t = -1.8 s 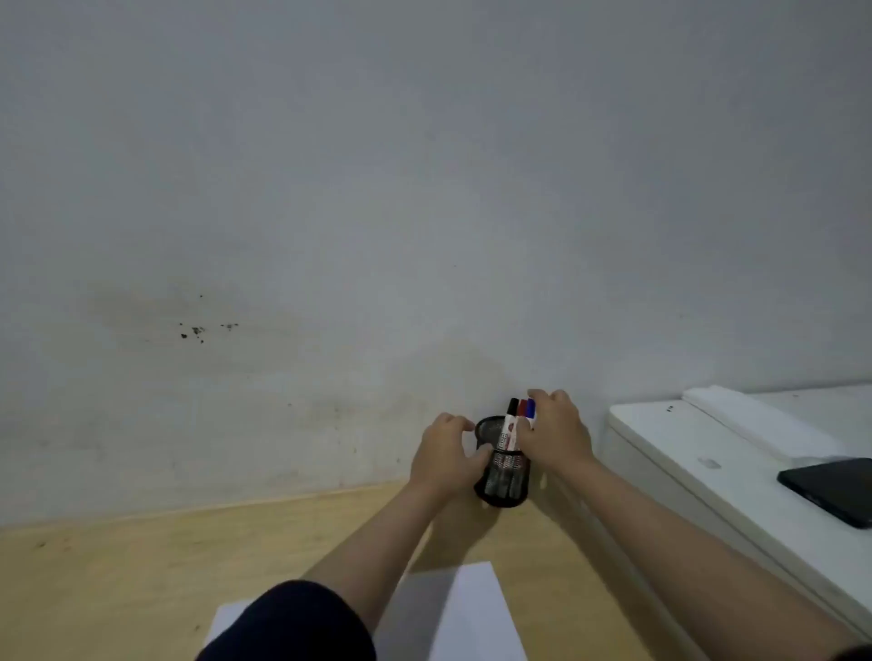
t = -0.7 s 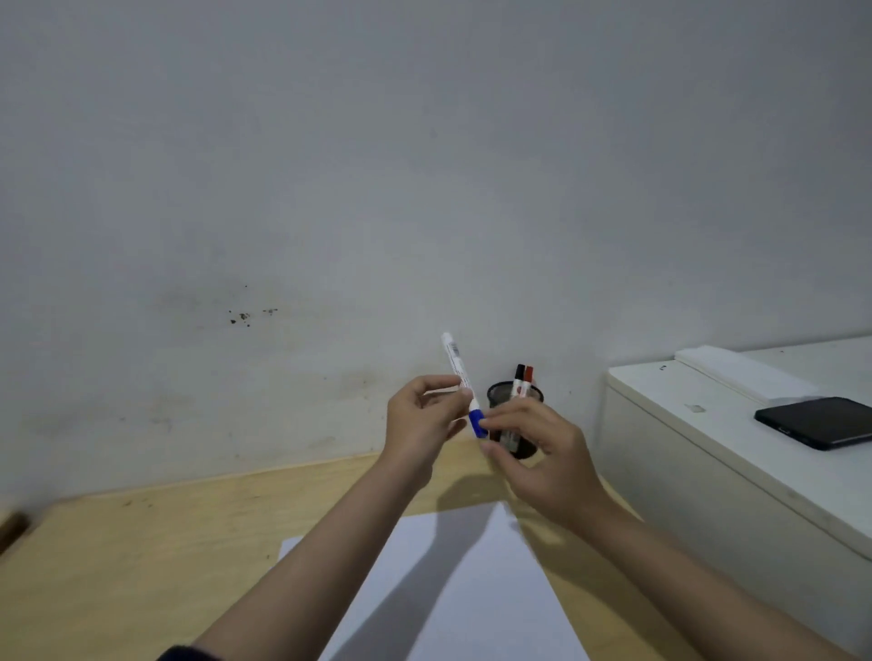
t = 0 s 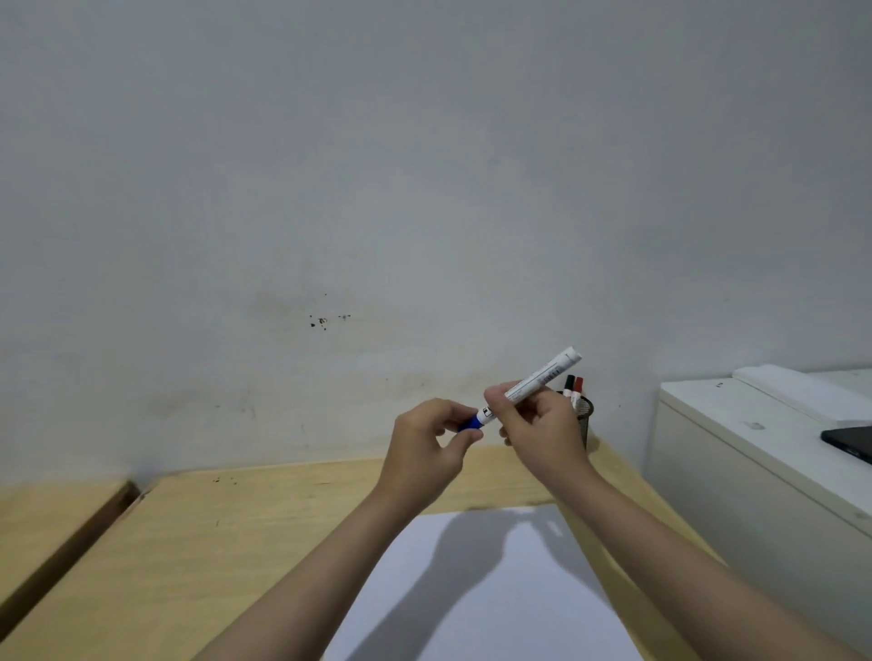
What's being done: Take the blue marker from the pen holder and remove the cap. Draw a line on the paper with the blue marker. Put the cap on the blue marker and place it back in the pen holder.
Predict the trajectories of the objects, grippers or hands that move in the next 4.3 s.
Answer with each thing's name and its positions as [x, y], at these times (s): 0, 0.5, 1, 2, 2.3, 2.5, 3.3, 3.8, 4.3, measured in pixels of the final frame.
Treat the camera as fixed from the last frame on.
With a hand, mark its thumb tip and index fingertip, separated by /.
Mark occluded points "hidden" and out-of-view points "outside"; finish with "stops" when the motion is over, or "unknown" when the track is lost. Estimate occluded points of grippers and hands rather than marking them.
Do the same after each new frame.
blue marker: [529, 386] [552, 385] [546, 434] [404, 499] [404, 499] [404, 498] [432, 481] [495, 486] [519, 488]
blue marker cap: [470, 425] [451, 452] [418, 490] hidden hidden hidden hidden [410, 485] [438, 465]
left hand: [476, 429]/[477, 417] [447, 451]/[458, 442] [406, 493]/[420, 487] [357, 556]/[354, 547] [354, 557]/[353, 548] [354, 557]/[352, 549] [354, 556]/[350, 552] [416, 487]/[415, 467] [438, 469]/[442, 462]
right hand: [488, 387]/[489, 396] [515, 386]/[514, 397] [507, 432]/[508, 438] [363, 487]/[376, 498] [368, 494]/[379, 500] [366, 496]/[378, 500] [387, 458]/[401, 471] [442, 470]/[455, 470] [486, 478]/[488, 470]

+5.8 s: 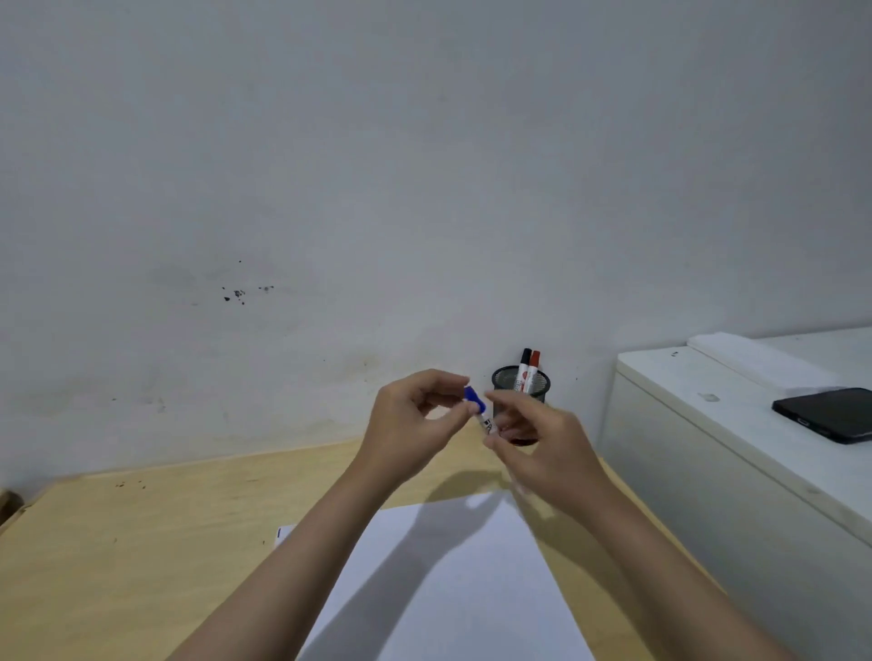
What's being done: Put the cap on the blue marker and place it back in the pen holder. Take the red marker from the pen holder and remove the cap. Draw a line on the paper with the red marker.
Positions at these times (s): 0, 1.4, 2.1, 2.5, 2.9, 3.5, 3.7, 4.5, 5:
blue marker: [486, 421] [526, 396] stops
blue marker cap: [473, 398] [536, 356] stops
red marker: [529, 382] [514, 364] [490, 357] [478, 380] [491, 396] [489, 408] [494, 418] [423, 473] [336, 487]
red marker cap: [534, 358] [526, 343] [466, 391] [414, 432] [420, 444] [384, 449] [345, 477] [330, 482] [330, 482]
left hand: [473, 405]/[470, 385] [500, 368]/[500, 381] [460, 395]/[466, 379] [424, 443]/[418, 426] [419, 449]/[432, 444] [372, 447]/[391, 452] [336, 469]/[347, 462] [305, 536]/[290, 513] [295, 558]/[278, 544]
right hand: [487, 438]/[483, 391] [517, 353]/[522, 343] [472, 376]/[497, 350] [461, 380]/[465, 363] [440, 412]/[446, 410] [445, 425]/[449, 405] [453, 433]/[455, 409] [367, 468]/[378, 473] [289, 492]/[313, 500]

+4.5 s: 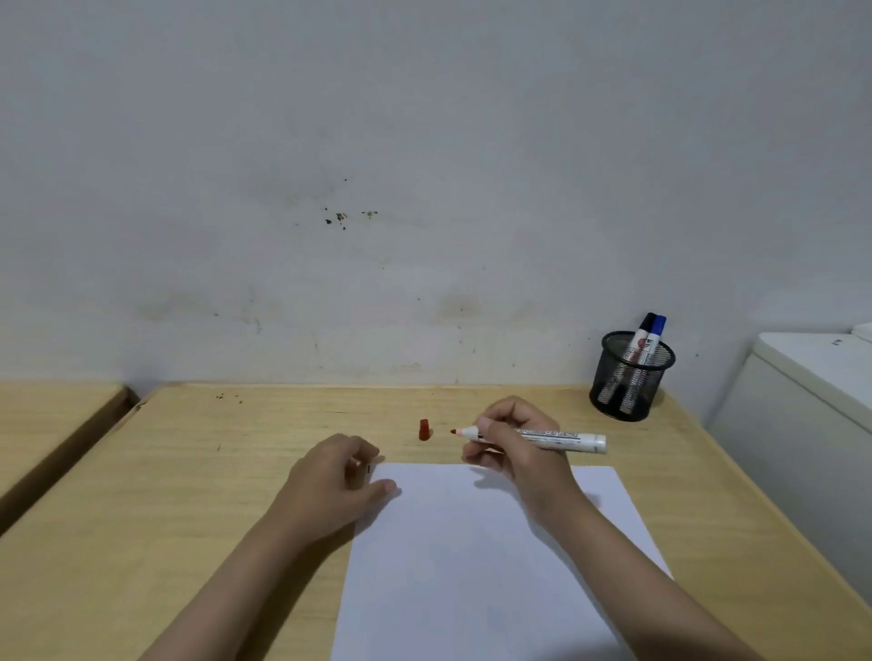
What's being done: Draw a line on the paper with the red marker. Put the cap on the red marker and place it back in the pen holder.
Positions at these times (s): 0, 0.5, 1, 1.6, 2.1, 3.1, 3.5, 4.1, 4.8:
red marker: [533, 439] [425, 436] [421, 436] [433, 433] [518, 436] [625, 459] [644, 476] [588, 418] [677, 336]
red marker cap: [425, 429] [425, 429] [425, 429] [425, 429] [425, 429] [507, 439] [519, 450] [554, 393] [701, 299]
left hand: [396, 480]/[380, 454] [385, 500]/[367, 482] [379, 497]/[367, 482] [378, 496]/[367, 482] [413, 440]/[407, 422] [501, 454]/[508, 433] [522, 456]/[525, 439] [572, 400]/[576, 379] [646, 352]/[623, 345]
right hand: [471, 424]/[484, 431] [380, 433]/[405, 446] [376, 440]/[400, 449] [384, 431]/[407, 440] [469, 422]/[487, 421] [566, 446]/[567, 441] [571, 465]/[574, 455] [582, 426]/[598, 397] [688, 318]/[702, 291]

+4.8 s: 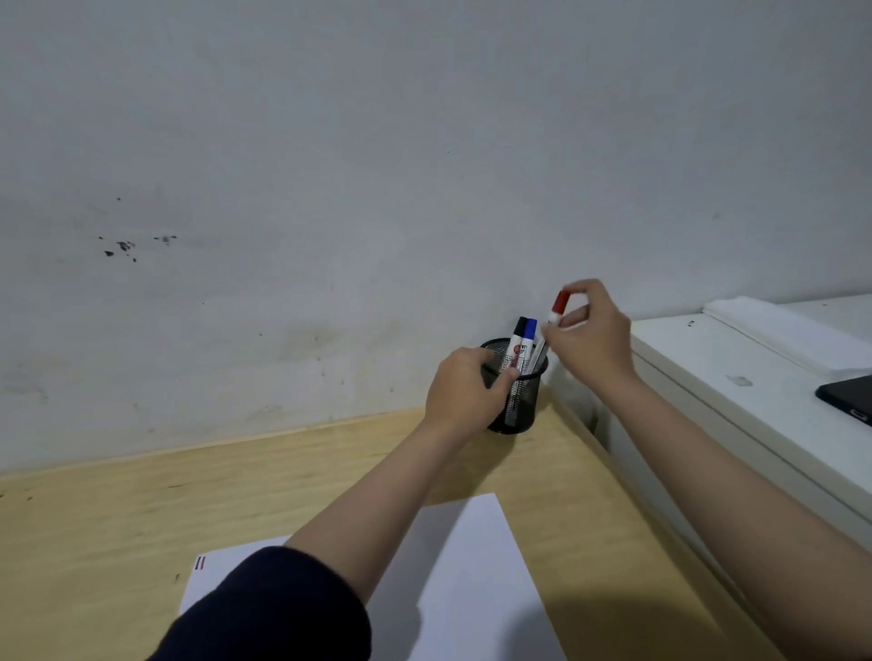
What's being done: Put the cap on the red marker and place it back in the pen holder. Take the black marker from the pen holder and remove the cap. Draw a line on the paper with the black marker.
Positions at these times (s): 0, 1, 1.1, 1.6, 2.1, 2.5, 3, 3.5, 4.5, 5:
red marker: [542, 342] [526, 374] stops
red marker cap: [560, 301] [540, 331] stops
black marker: [511, 358] [504, 348] [480, 350] [455, 392] [443, 415] [468, 409] [463, 476] [328, 491] [280, 499] [303, 492]
black marker cap: [520, 326] [507, 313] [495, 332] [381, 501] [300, 518] [248, 497] [261, 502] [247, 511] stops
left hand: [513, 364]/[493, 357] [476, 338]/[482, 348] [470, 329]/[485, 345] [425, 444]/[405, 428] [330, 512]/[337, 507] [267, 488]/[282, 475] [269, 509]/[282, 500] [189, 607]/[175, 577] [200, 602]/[197, 575] [201, 608]/[195, 576]
right hand: [551, 321]/[561, 292] [503, 321]/[510, 307] [496, 341]/[504, 325] [451, 393]/[451, 399] [354, 425]/[349, 459] [380, 420]/[374, 435] [389, 503]/[384, 501] [246, 498]/[245, 528] [227, 521]/[240, 529] [237, 498]/[256, 509]

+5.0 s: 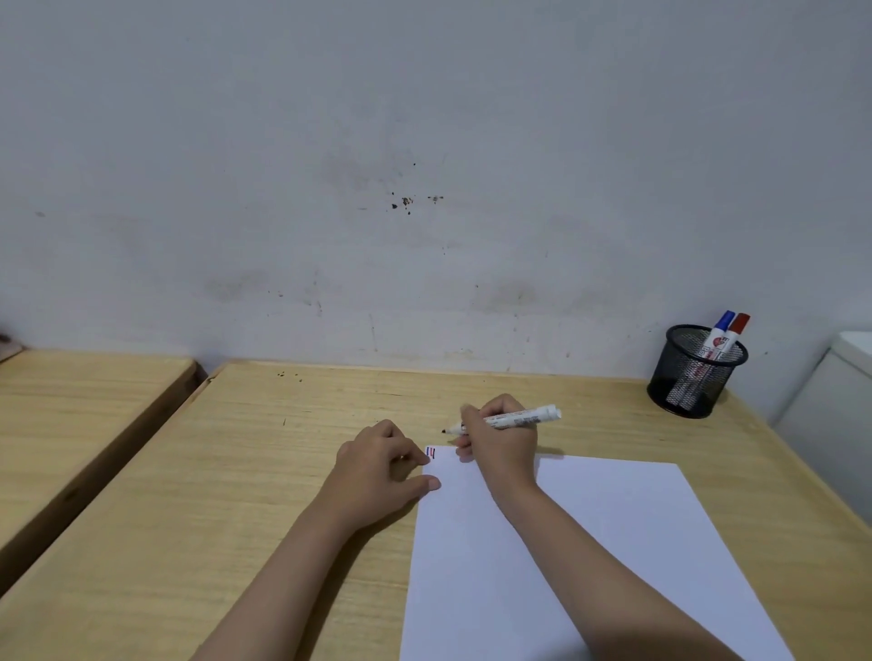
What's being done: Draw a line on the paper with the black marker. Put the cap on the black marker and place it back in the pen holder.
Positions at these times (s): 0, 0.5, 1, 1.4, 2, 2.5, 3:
black marker: [505, 420] [608, 429] [702, 460] [733, 483] [742, 441] [708, 436] [838, 300]
black marker cap: [483, 418] [483, 418] [563, 413] [618, 443] [629, 436] [668, 414] outside
left hand: [441, 481]/[431, 458] [488, 422]/[483, 397] [548, 413]/[553, 404] [600, 442]/[600, 429] [627, 433]/[608, 417] [655, 413]/[662, 387] [694, 365]/[686, 342]
right hand: [464, 410]/[480, 421] [550, 413]/[562, 407] [643, 444]/[643, 432] [656, 465]/[661, 451] [662, 449]/[658, 412] [672, 439]/[689, 422] [856, 274]/outside

